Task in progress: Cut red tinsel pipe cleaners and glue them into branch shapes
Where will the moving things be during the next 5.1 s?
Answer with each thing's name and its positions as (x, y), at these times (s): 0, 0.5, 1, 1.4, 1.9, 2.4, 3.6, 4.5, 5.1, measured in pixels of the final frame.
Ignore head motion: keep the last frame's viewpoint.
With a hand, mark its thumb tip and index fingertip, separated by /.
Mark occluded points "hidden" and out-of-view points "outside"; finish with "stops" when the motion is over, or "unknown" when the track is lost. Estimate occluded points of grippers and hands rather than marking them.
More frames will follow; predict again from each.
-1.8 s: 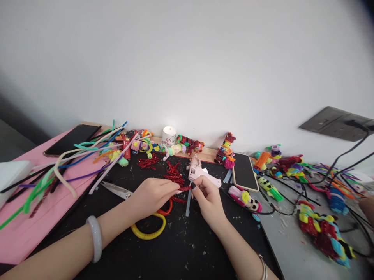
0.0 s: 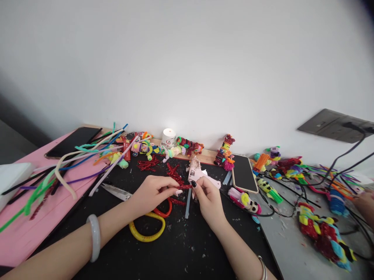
red tinsel pipe cleaner branch: (184, 187) (181, 184) (181, 195) (182, 195) (181, 200) (180, 198) (185, 190) (185, 193) (182, 185)
left hand: (178, 188)/(178, 192) (167, 170)/(165, 174) (167, 167)/(169, 171) (169, 182)/(174, 183) (170, 176)/(172, 172) (177, 199)/(186, 190) (180, 198)/(185, 204) (179, 192)/(178, 199) (177, 182)/(175, 191)
right hand: (194, 182)/(196, 193) (193, 184)/(189, 184) (186, 191)/(181, 200) (187, 191)/(186, 194) (191, 185)/(187, 199) (194, 183)/(189, 198) (191, 187)/(187, 181) (189, 188)/(189, 192) (192, 188)/(189, 188)

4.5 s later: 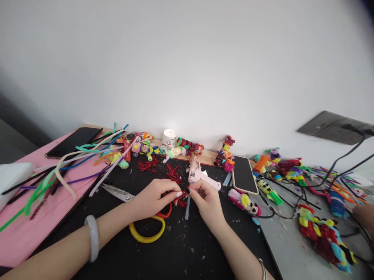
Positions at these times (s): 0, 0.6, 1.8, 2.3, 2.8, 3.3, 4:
red tinsel pipe cleaner branch: (185, 194) (182, 186) (183, 187) (184, 185) (185, 186) (185, 185) (185, 190)
left hand: (180, 193)/(178, 200) (178, 183)/(175, 192) (176, 185)/(171, 194) (177, 184)/(178, 188) (175, 186)/(177, 192) (176, 186)/(176, 192) (176, 191)/(179, 194)
right hand: (189, 189)/(190, 193) (192, 189)/(189, 189) (190, 189)/(190, 183) (192, 184)/(193, 190) (193, 184)/(192, 187) (198, 183)/(194, 189) (197, 183)/(194, 188)

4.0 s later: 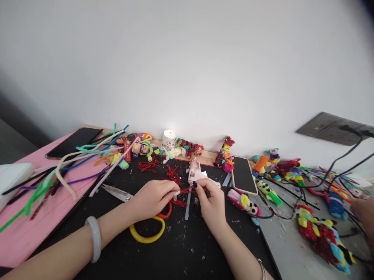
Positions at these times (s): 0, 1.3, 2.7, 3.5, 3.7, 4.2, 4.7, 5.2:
pink hot glue gun: (198, 174) (198, 174) (198, 174) (198, 174) (197, 176) (215, 173) (199, 182) (199, 182)
red tinsel pipe cleaner branch: (185, 191) (183, 183) (183, 182) (180, 177) (176, 168) (174, 165) (177, 168) (177, 168)
left hand: (177, 191)/(179, 195) (178, 184)/(179, 189) (178, 184)/(178, 191) (173, 177)/(173, 183) (168, 173)/(169, 177) (164, 172)/(166, 175) (166, 174)/(169, 176) (166, 175)/(169, 175)
right hand: (197, 184)/(194, 189) (190, 190)/(184, 186) (190, 192)/(183, 185) (206, 182)/(200, 175) (204, 186)/(204, 170) (205, 177)/(204, 170) (193, 190)/(190, 188) (193, 190)/(190, 187)

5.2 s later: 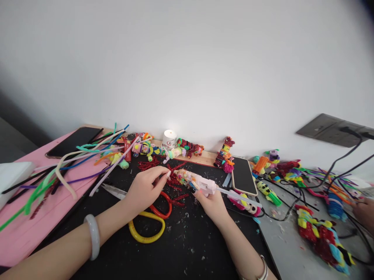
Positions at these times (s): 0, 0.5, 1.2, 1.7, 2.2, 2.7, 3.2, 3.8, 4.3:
right hand: (194, 190)/(190, 188) (194, 188)/(190, 184) (194, 186)/(190, 182) (195, 186)/(191, 180) (196, 185)/(192, 179) (197, 185)/(192, 181) (197, 185)/(193, 182) (197, 184)/(193, 182) (198, 184)/(196, 184)

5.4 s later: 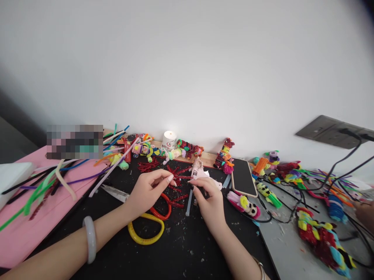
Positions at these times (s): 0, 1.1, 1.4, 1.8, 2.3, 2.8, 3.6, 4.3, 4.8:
red tinsel pipe cleaner branch: (182, 176) (185, 183) (185, 183) (185, 183) (185, 183) (185, 184) (184, 188) (182, 194) (183, 193)
left hand: (171, 177)/(173, 183) (178, 187)/(179, 195) (177, 186)/(178, 194) (177, 187)/(178, 193) (177, 188)/(179, 194) (177, 188)/(179, 195) (177, 187)/(178, 193) (177, 188)/(176, 195) (177, 188)/(176, 197)
right hand: (195, 186)/(189, 184) (190, 187)/(190, 190) (189, 189)/(187, 187) (189, 189)/(186, 188) (190, 188)/(189, 189) (191, 186)/(189, 190) (190, 189)/(192, 193) (186, 195)/(188, 197) (186, 196)/(187, 198)

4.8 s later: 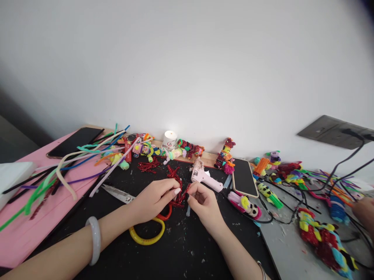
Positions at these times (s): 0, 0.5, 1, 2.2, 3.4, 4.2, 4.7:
left hand: (178, 188)/(177, 197) (177, 189)/(176, 197) (177, 188)/(176, 196) (179, 192)/(177, 201) (180, 192)/(178, 202) (181, 193)/(177, 203) (183, 197)/(177, 205)
right hand: (187, 197)/(188, 198) (186, 196)/(187, 197) (187, 193)/(187, 200) (188, 193)/(188, 205) (187, 194)/(187, 206) (186, 196)/(187, 206) (189, 193)/(189, 204)

